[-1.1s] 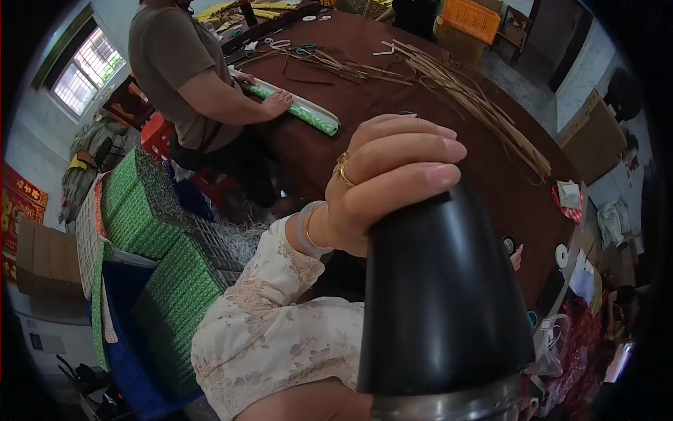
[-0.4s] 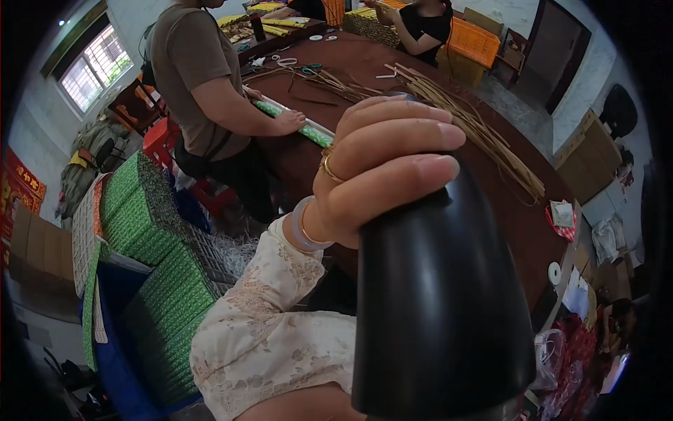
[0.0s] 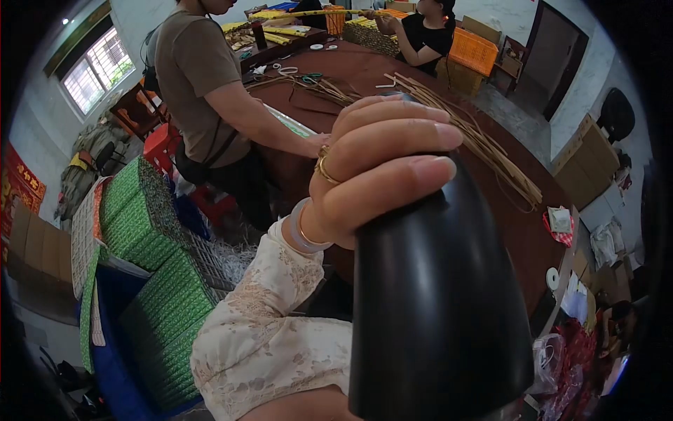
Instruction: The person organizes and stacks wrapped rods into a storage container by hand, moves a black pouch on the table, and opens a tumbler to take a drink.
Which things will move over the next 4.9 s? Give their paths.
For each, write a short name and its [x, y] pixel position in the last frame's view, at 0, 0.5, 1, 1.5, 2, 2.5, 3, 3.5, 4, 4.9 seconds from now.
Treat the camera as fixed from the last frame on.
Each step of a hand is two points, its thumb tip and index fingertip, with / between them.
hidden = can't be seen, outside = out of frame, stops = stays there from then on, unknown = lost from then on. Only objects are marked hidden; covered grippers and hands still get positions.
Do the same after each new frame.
black tumbler: [437, 295] [438, 294] [457, 259] [425, 282] [419, 284] [417, 286] [410, 289] [407, 280] [398, 269] [412, 326]
round black tumbler lid: hidden hidden hidden [513, 281] [448, 280] [436, 276] [436, 277] [436, 276] [432, 272] [472, 342]
left hand: [451, 214]/[450, 170] [451, 217]/[447, 170] [438, 296]/[461, 215] [423, 305]/[428, 268] [419, 305]/[428, 268] [420, 306]/[427, 269] [415, 306]/[422, 269] [408, 304]/[413, 269] [407, 300]/[415, 277] [436, 333]/[453, 290]
right hand: [487, 268]/[512, 268] [487, 269]/[512, 270] [494, 269]/[512, 272] [505, 276]/[522, 275] [441, 299]/[447, 258] [438, 297]/[427, 269] [432, 297]/[425, 260] [434, 306]/[441, 267] [415, 296]/[443, 262] [440, 361]/[505, 296]

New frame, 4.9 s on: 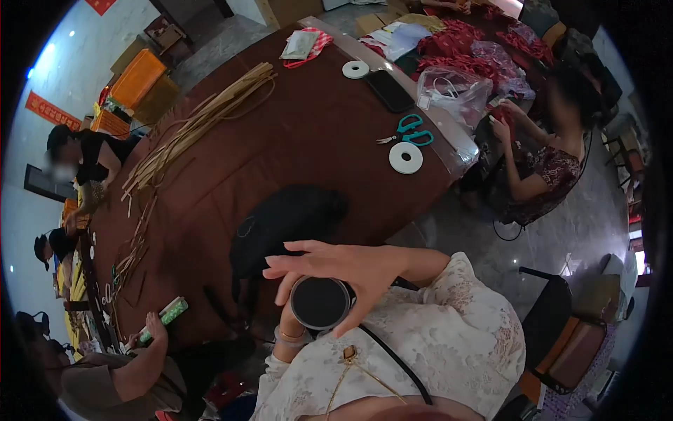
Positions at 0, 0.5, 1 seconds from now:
black tumbler: [319, 303] [315, 274] [326, 56]
round black tumbler lid: [320, 301] [303, 261] [327, 24]
left hand: [337, 277]/[297, 240] [346, 293]/[313, 241] [306, 260]/[303, 260]
right hand: [335, 333]/[268, 249] [324, 309]/[302, 220] [309, 58]/[330, 39]

